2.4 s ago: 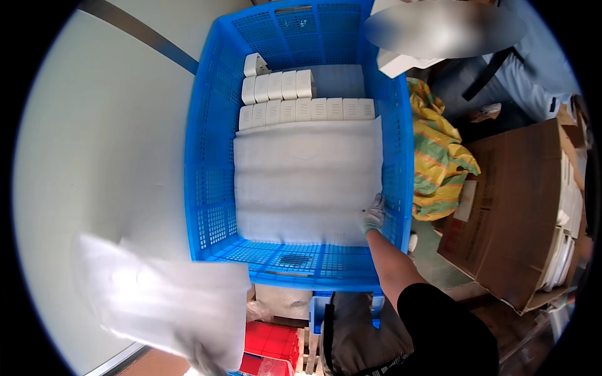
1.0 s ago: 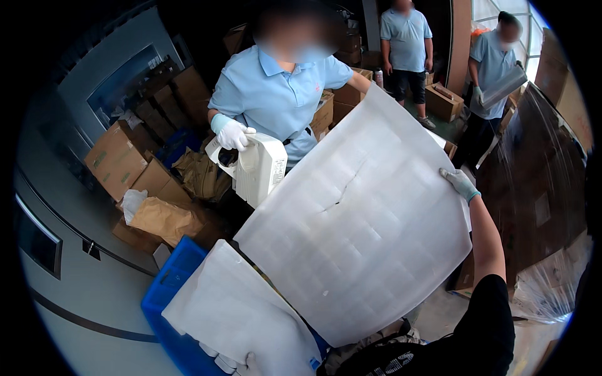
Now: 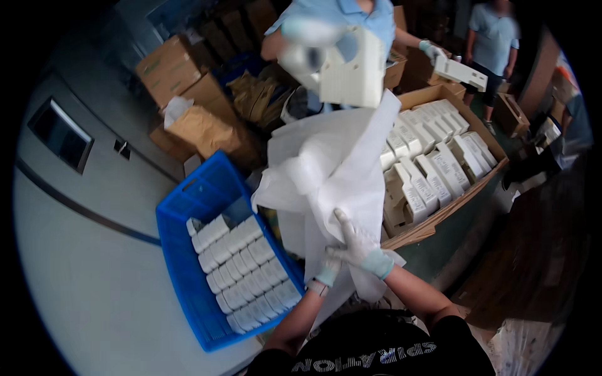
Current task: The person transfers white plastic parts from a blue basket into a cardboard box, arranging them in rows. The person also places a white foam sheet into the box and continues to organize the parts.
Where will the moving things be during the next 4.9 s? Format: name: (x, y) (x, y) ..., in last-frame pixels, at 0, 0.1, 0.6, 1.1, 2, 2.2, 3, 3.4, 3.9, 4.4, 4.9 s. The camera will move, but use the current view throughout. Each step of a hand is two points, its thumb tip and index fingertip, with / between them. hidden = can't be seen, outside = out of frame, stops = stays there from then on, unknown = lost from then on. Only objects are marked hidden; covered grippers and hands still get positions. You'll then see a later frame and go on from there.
white foam sheet: (290, 197) (278, 220) (324, 247) (329, 130) (329, 130) (329, 130) (329, 130) hidden hidden hidden hidden
large white foam sheet: (346, 169) (306, 182) (315, 196) (285, 191) stops
white plastic housing: (293, 290) (293, 290) (293, 290) (293, 290) (315, 288) (313, 288) (291, 287) (446, 227) (404, 185) (383, 198) (394, 201)
white plastic housing: (283, 296) (283, 296) (283, 296) (283, 296) (283, 296) (282, 289) (287, 290) (251, 279) (356, 205) (362, 205) (362, 205)
left hand: (340, 247)/(337, 237) (323, 252)/(319, 247) (256, 317)/(252, 315) (241, 329)/(236, 328) (298, 305)/(298, 306) (298, 296)/(299, 292) (305, 301)/(303, 298) (233, 292)/(226, 290) (398, 248)/(396, 244) (361, 202)/(353, 188) (278, 295)/(272, 294)
right hand: (332, 252)/(340, 211) (309, 249)/(304, 221) (313, 248)/(312, 239) (269, 277)/(270, 272) (309, 298)/(320, 291) (309, 294)/(316, 291) (298, 286)/(296, 286) (501, 244)/(493, 221) (419, 207)/(410, 191) (394, 202)/(389, 213) (404, 211)/(408, 212)

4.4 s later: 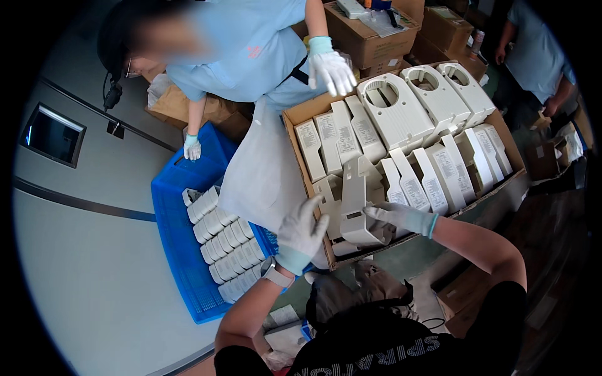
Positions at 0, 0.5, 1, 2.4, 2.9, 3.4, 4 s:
white plastic housing: (359, 202) (373, 201) (362, 173) (393, 180) (392, 188) (392, 200) (386, 202)
white plastic housing: (329, 202) (329, 202) (329, 202) (329, 202) (360, 204) (360, 214) (357, 210)
white plastic housing: hidden (264, 268) (271, 272) (332, 206) (329, 187) (331, 200) (331, 200)
left hand: (322, 214)/(317, 196) (264, 270)/(259, 268) (295, 264)/(294, 261) (339, 249)/(330, 240) (364, 214)/(351, 185) (366, 200)/(361, 188) (375, 244)/(363, 204)
right hand: (367, 213)/(368, 216) (385, 217)/(393, 215) (348, 194)/(354, 182) (361, 197)/(355, 167) (385, 171)/(393, 150) (362, 164)/(369, 144) (377, 201)/(369, 181)

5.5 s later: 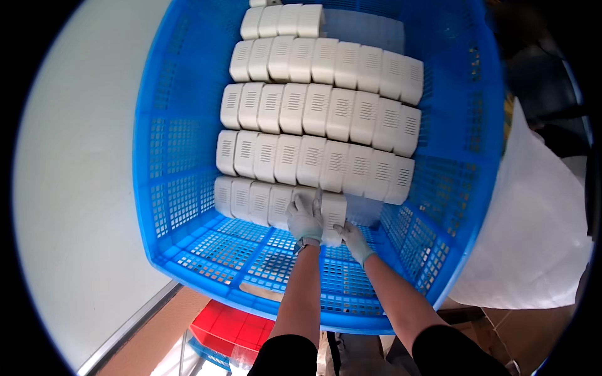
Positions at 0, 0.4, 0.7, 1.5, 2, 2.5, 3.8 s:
white plastic housing: (333, 217) (455, 325) hidden hidden hidden (555, 317) (556, 321)
white plastic housing: (305, 209) (318, 215) outside hidden hidden hidden hidden
left hand: (314, 204)/(294, 197) (304, 211)/(284, 191) (309, 327)/(222, 261) unknown
right hand: (339, 228)/(335, 227) (476, 356)/(458, 341) unknown

